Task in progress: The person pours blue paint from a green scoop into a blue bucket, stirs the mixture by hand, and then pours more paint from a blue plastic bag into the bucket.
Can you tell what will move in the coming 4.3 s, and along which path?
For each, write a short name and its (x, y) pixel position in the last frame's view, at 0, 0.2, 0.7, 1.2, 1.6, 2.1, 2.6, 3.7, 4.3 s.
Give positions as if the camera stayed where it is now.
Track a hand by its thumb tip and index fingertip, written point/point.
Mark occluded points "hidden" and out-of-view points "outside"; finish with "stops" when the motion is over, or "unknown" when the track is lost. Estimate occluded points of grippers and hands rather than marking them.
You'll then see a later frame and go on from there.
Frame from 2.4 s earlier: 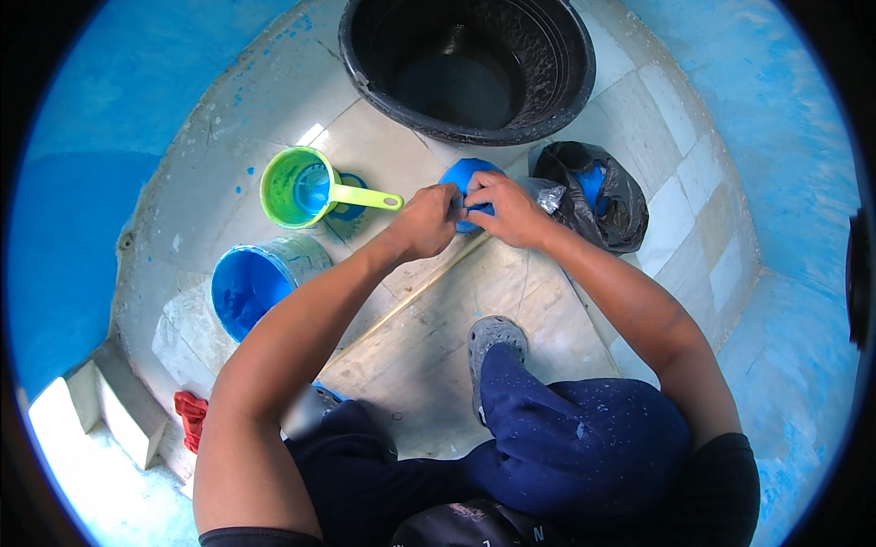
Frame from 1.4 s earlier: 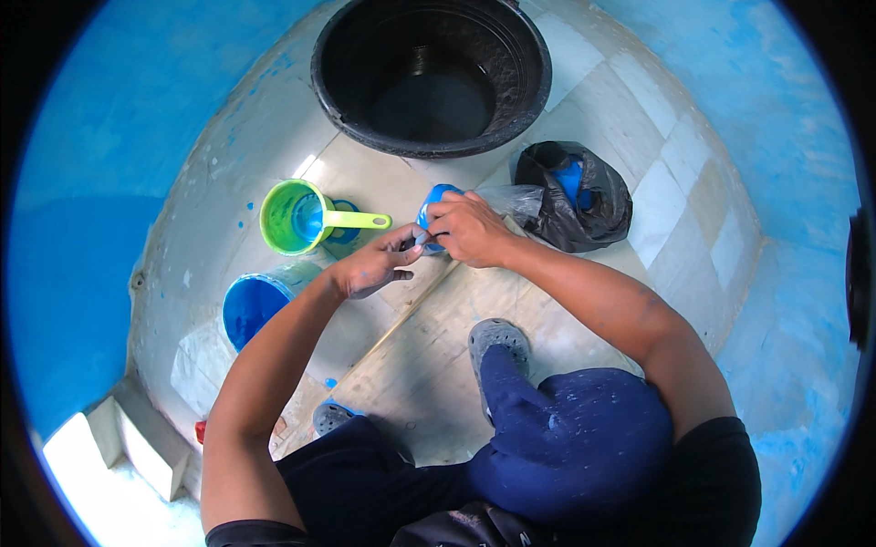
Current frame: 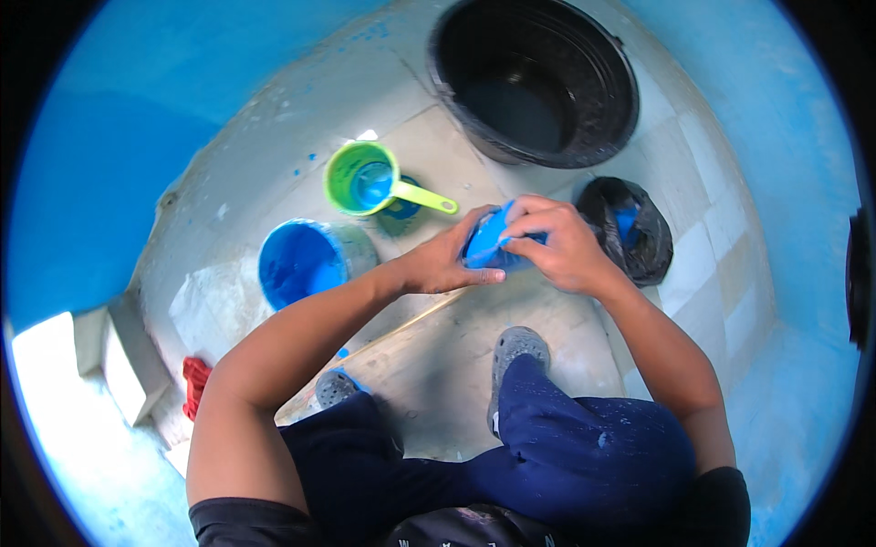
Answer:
plastic bag of blue paint: (495, 239) (443, 284) (179, 241) (200, 240) (211, 251) (232, 240) (239, 225) (249, 221) (251, 224)
left hand: (499, 276)/(489, 215) (406, 244)/(449, 271) (159, 231)/(220, 188) (175, 248)/(222, 215) (188, 254)/(231, 230) (206, 238)/(223, 208) (221, 221)/(219, 196) (232, 218)/(218, 200) (233, 222)/(216, 202)
right hand: (509, 249)/(506, 243) (444, 267)/(441, 257) (166, 280)/(160, 273) (226, 269)/(216, 268) (223, 285)/(215, 249) (215, 245)/(243, 197) (223, 232)/(249, 184) (242, 225)/(266, 180) (243, 228)/(264, 179)

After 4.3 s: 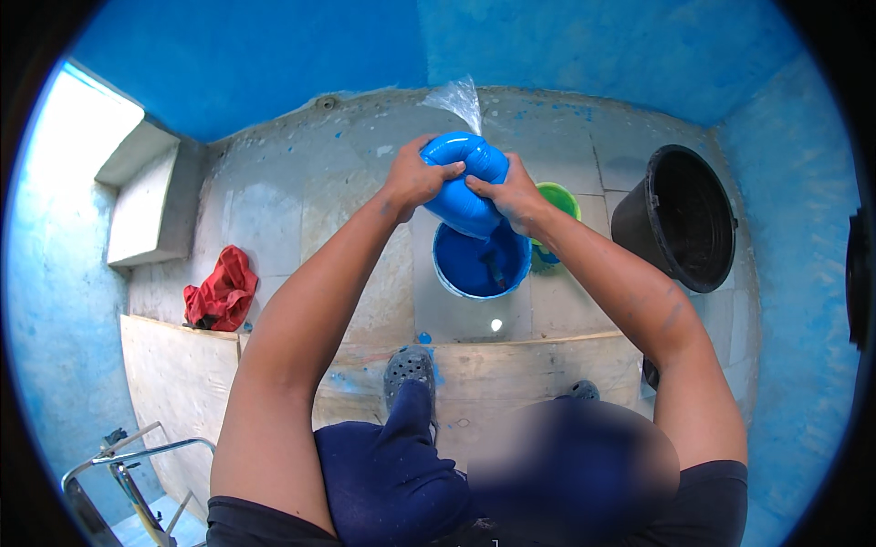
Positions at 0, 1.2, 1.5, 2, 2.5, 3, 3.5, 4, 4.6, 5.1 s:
plastic bag of blue paint: (464, 182) (456, 189) (455, 186) (452, 186) (454, 180) (451, 169) (459, 172) (462, 179) (463, 186) (443, 192)
left hand: (463, 168)/(441, 141) (449, 200)/(431, 159) (446, 194)/(427, 156) (453, 237)/(455, 195) (467, 231)/(453, 204) (460, 223)/(451, 202) (466, 227)/(465, 199) (464, 227)/(466, 213) (463, 219)/(467, 212) (442, 182)/(445, 172)
right hand: (464, 179)/(491, 159) (461, 179)/(485, 168) (462, 177)/(481, 167) (462, 173)/(472, 171) (466, 176)/(476, 164) (464, 174)/(471, 157) (472, 169)/(478, 156) (476, 166)/(478, 169) (471, 185)/(476, 180) (453, 176)/(457, 170)

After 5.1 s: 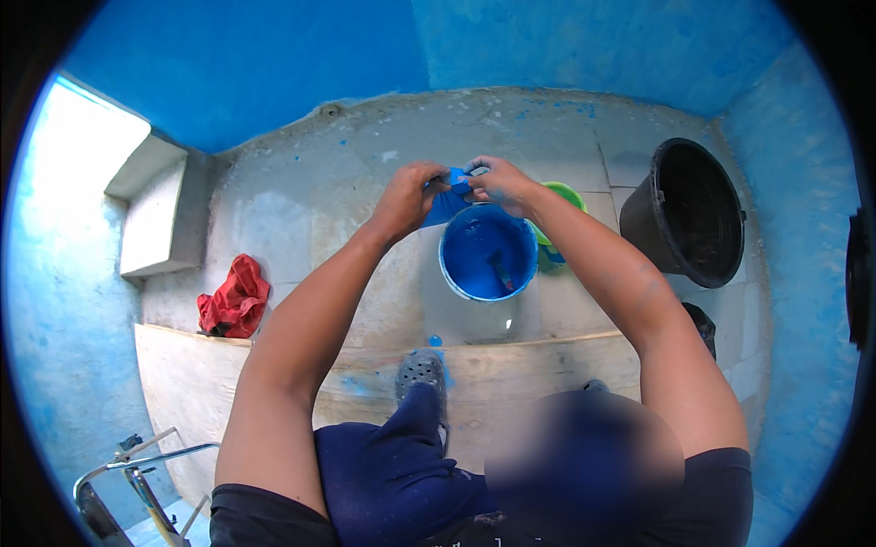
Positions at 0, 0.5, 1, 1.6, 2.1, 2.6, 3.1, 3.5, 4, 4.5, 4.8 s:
left hand: (445, 187)/(448, 177) (451, 207)/(455, 204) (459, 224)/(464, 223) (464, 225)/(469, 222) (458, 224)/(466, 221) (460, 229)/(462, 226) (460, 230)/(457, 228) (455, 229)/(456, 228) (462, 217)/(459, 207) stops
right hand: (457, 180)/(461, 174) (467, 198)/(464, 188) (477, 214)/(475, 200) (478, 219)/(478, 205) (477, 216)/(478, 208) (479, 215)/(485, 206) (480, 213)/(485, 203) (476, 214)/(479, 203) stops

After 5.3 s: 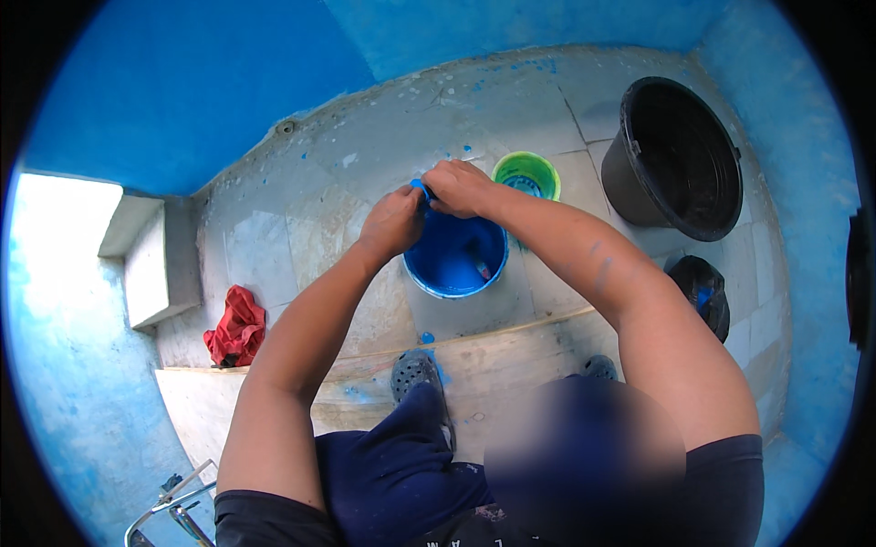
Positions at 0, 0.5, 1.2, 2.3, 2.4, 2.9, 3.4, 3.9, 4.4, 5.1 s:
plastic bag of blue paint: (419, 189) (419, 190) (416, 189) (417, 199) (417, 200) (422, 200) (419, 202) (429, 177) (494, 143) (567, 190)
green plastic scoop: (527, 181) (527, 181) (527, 181) (527, 181) (527, 181) (527, 181) (527, 185) (540, 138) (676, 152) (634, 175)
left hand: (420, 211)/(422, 199) (417, 210)/(422, 203) (419, 210)/(425, 198) (410, 222)/(425, 211) (413, 220)/(422, 212) (422, 215)/(425, 212) (403, 182)/(404, 187) (413, 158)/(412, 162) (476, 108)/(476, 114) (551, 137)/(551, 146)
right hand: (436, 203)/(436, 192) (435, 204)/(437, 190) (434, 204)/(438, 193) (440, 191)/(438, 189) (447, 197)/(444, 189) (455, 200)/(454, 191) (530, 173)/(544, 156) (561, 163)/(573, 177) (692, 183)/(697, 184) (657, 191)/(655, 184)

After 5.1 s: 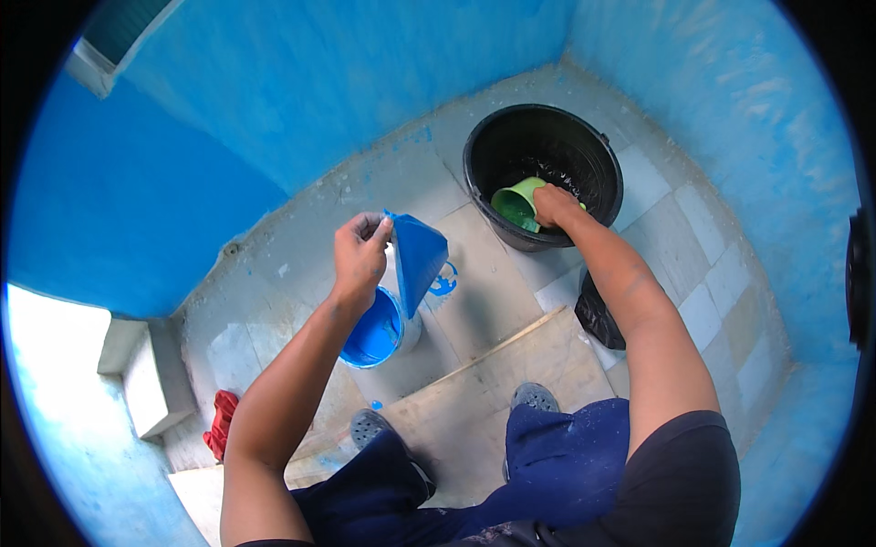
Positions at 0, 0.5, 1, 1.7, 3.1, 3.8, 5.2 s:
plastic bag of blue paint: (418, 256) (399, 255) (403, 260) (433, 262) (440, 255) (400, 249) (426, 256)
green plastic scoop: (520, 206) (521, 196) (539, 208) (564, 151) (553, 181) (531, 166) (443, 266)
left hand: (389, 220)/(394, 225) (379, 220)/(384, 226) (385, 229)/(390, 233) (434, 223)/(436, 227) (435, 205)/(438, 212) (390, 198)/(394, 203) (426, 218)/(428, 222)
right hand: (543, 212)/(542, 206) (540, 208)/(548, 198) (550, 220)/(556, 206) (591, 180)/(601, 176) (600, 224)/(599, 217) (573, 220)/(583, 211) (453, 293)/(455, 221)

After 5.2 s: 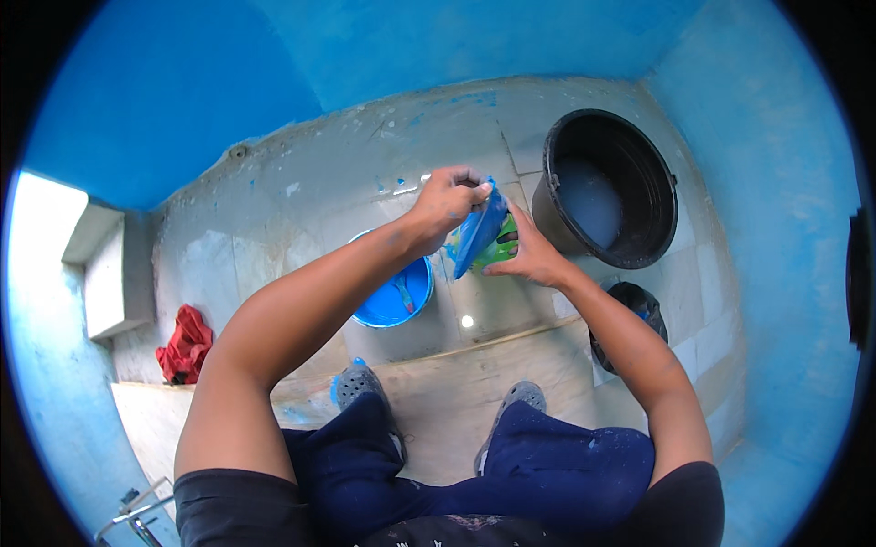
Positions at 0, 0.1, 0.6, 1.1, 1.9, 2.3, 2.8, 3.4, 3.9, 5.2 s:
paint-covered brush: (404, 294) (404, 294) (404, 294) (404, 294) (404, 294) (398, 292) hidden hidden hidden (388, 280)
left hand: (492, 187)/(491, 192) (490, 181)/(490, 186) (493, 187)/(495, 191) (473, 220)/(471, 223) (439, 231)/(443, 218) (349, 272)/(339, 273) (356, 287)/(347, 286) (366, 283)/(359, 277) (365, 283)/(359, 271) (365, 283)/(367, 288)
right hand: (485, 272)/(505, 198) (478, 272)/(502, 193) (482, 242)/(500, 202) (483, 257)/(488, 220) (501, 249)/(499, 220) (411, 304)/(410, 298) (409, 275)/(407, 275) (398, 266)/(399, 265) (392, 267)/(397, 268) (401, 279)/(401, 278)

